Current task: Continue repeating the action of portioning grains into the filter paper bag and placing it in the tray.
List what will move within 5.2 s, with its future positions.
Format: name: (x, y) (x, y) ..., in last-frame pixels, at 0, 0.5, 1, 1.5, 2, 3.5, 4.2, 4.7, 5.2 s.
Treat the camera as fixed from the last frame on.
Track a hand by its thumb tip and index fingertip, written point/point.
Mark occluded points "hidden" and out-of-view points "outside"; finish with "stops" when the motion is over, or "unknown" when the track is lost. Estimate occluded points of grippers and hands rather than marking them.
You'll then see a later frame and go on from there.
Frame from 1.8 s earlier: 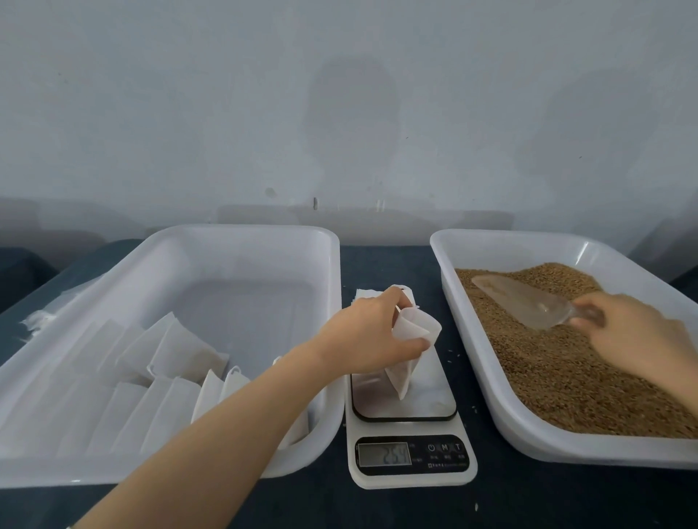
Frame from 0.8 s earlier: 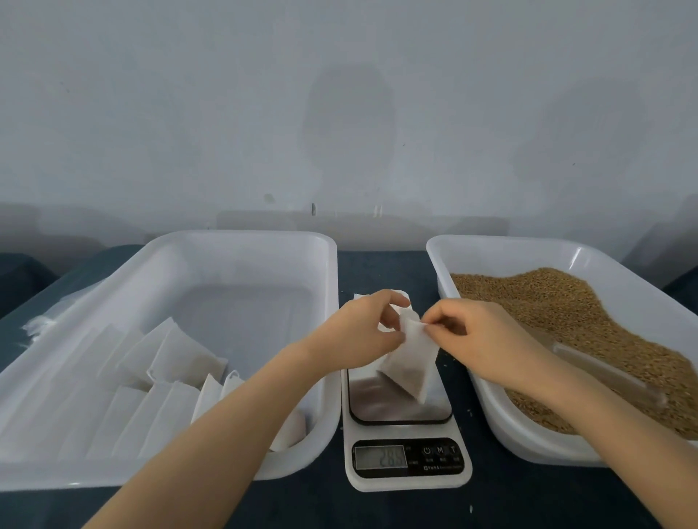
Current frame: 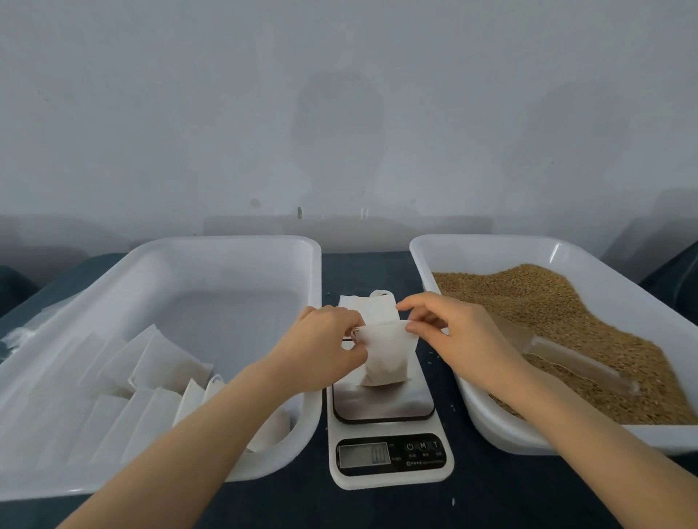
white filter paper bag: (386, 352) (387, 351) (386, 352) (388, 351) (381, 348) (198, 361) (191, 364) stops
white filter paper bag: (369, 308) (369, 308) (369, 308) (369, 308) (369, 308) (369, 308) (385, 311) (385, 311) (386, 302)
left hand: (364, 338)/(363, 342) (368, 336)/(362, 342) (368, 336)/(363, 342) (390, 356)/(380, 336) (386, 330)/(375, 336) (176, 364)/(172, 345) (369, 317)/(364, 308) (364, 318)/(365, 313) (364, 289)/(363, 301)
right hand: (408, 326)/(396, 309) (410, 333)/(398, 313) (411, 333)/(399, 312) (411, 332)/(399, 311) (391, 340)/(397, 339) (426, 323)/(410, 321) (416, 320)/(401, 325) stops

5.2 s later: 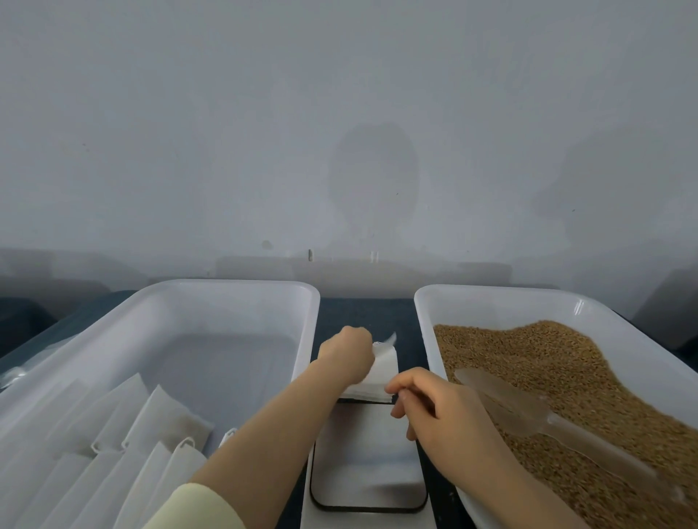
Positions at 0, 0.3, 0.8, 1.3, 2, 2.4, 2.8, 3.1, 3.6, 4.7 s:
clear plastic scoop: (549, 422) (549, 422) (549, 422) (549, 422) (549, 422) (549, 422) (549, 422) (549, 422) (549, 422) (527, 414)
white filter paper bag: (381, 360) (372, 344) (377, 400) (385, 421) (361, 362) (351, 357) (348, 356) (369, 366) (370, 371) (369, 395)
left hand: (360, 343)/(359, 356) (350, 342)/(370, 342) (368, 379)/(385, 374) (371, 391)/(380, 398) (383, 393)/(386, 399) (371, 389)/(374, 399) (371, 391)/(373, 403) (374, 373)/(366, 358) (334, 339)/(340, 368) (394, 419)/(381, 373)
right hand: (403, 388)/(384, 394) (409, 370)/(394, 372) (407, 359)/(399, 354) (395, 369)/(390, 358) (372, 387)/(370, 384) (386, 376)/(384, 373) (384, 387)/(375, 383) (406, 372)/(398, 382) (390, 368)/(383, 367) (532, 390)/(559, 414)

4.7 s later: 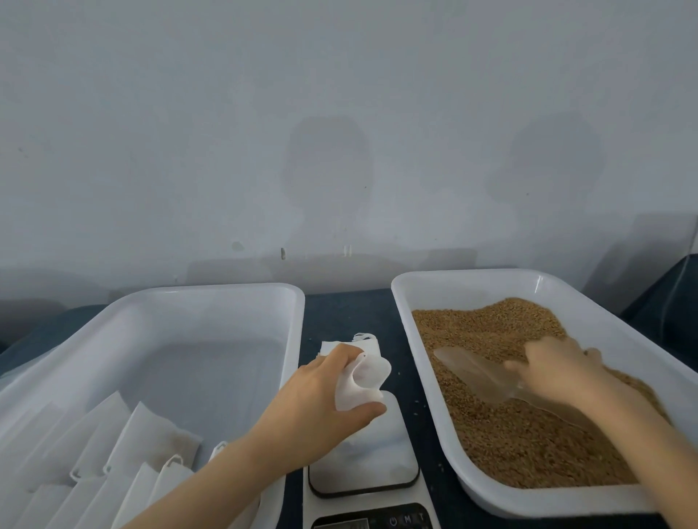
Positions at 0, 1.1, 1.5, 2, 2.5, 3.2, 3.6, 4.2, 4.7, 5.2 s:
clear plastic scoop: (502, 384) (472, 376) (476, 359) (476, 347) (452, 371) (452, 381) (441, 377) (420, 363) (405, 357) (445, 317)
white filter paper bag: (361, 383) (364, 400) (364, 402) (365, 404) (363, 408) stops
left hand: (385, 403)/(369, 362) (386, 411)/(374, 361) (387, 410)/(376, 359) (389, 414)/(376, 359) (390, 413)/(376, 360) (392, 413)/(381, 375) (397, 419)/(379, 366) (395, 416)/(373, 366) (391, 414)/(361, 370) (386, 409)/(360, 374)
right hand: (504, 362)/(529, 380) (465, 383)/(484, 380) (483, 363)/(495, 374) (506, 359)/(489, 340) (484, 375)/(460, 357) (474, 382)/(453, 365) (451, 365)/(451, 354) (437, 331)/(422, 338) (471, 338)/(451, 340) (468, 325)/(456, 304)

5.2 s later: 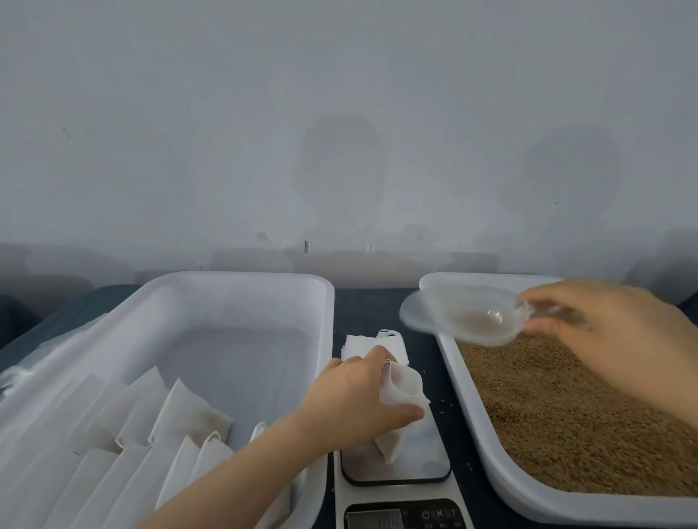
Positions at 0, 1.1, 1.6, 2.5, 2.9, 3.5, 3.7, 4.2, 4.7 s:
clear plastic scoop: (491, 315) (500, 375) (495, 372) (499, 354) (504, 353) (509, 326) (502, 334) (481, 345) (466, 343)
right hand: (522, 324)/(502, 304) (495, 389)/(513, 383) (497, 390)/(506, 382) (510, 363)/(520, 368) (517, 362)/(521, 354) (534, 338)/(533, 320) (535, 337)/(519, 313) (514, 326)/(494, 314) (500, 322)/(475, 305)

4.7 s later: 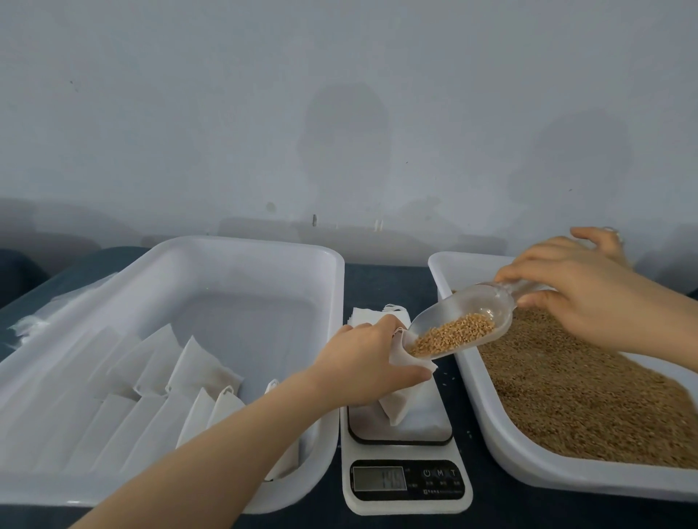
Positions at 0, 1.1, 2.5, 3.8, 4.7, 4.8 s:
clear plastic scoop: (478, 316) (511, 331) (569, 377) stops
left hand: (431, 365)/(405, 333) (430, 362)/(405, 333) (377, 323)/(409, 323) (396, 332)/(389, 339) (409, 354)/(396, 340) (410, 355)/(395, 340)
right hand: (513, 297)/(489, 280) (541, 339)/(526, 319) (388, 369)/(408, 353) (429, 342)/(426, 343) stops

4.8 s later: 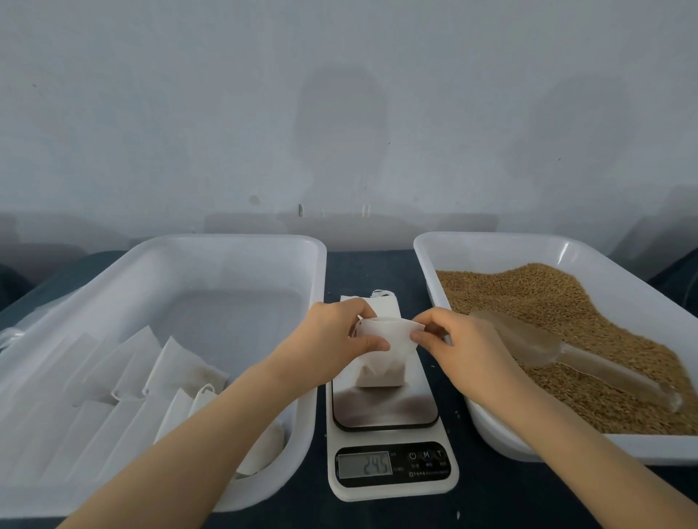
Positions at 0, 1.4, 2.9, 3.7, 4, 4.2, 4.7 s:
white filter paper bag: (385, 353) (393, 353) (208, 359) stops
white filter paper bag: (375, 305) (375, 305) (375, 305) (389, 310) (392, 309) (392, 261) (398, 334)
left hand: (390, 340)/(375, 326) (400, 336)/(391, 331) (306, 278)/(309, 253) (358, 318)/(362, 315) (370, 307)/(369, 303) (379, 271)/(377, 267) (390, 325)/(399, 319)
right hand: (410, 331)/(406, 330) (397, 340)/(396, 337) (417, 324)/(408, 320) (411, 314)/(398, 314) (411, 315)/(398, 313) (411, 317)/(397, 315) (420, 302)/(416, 315)

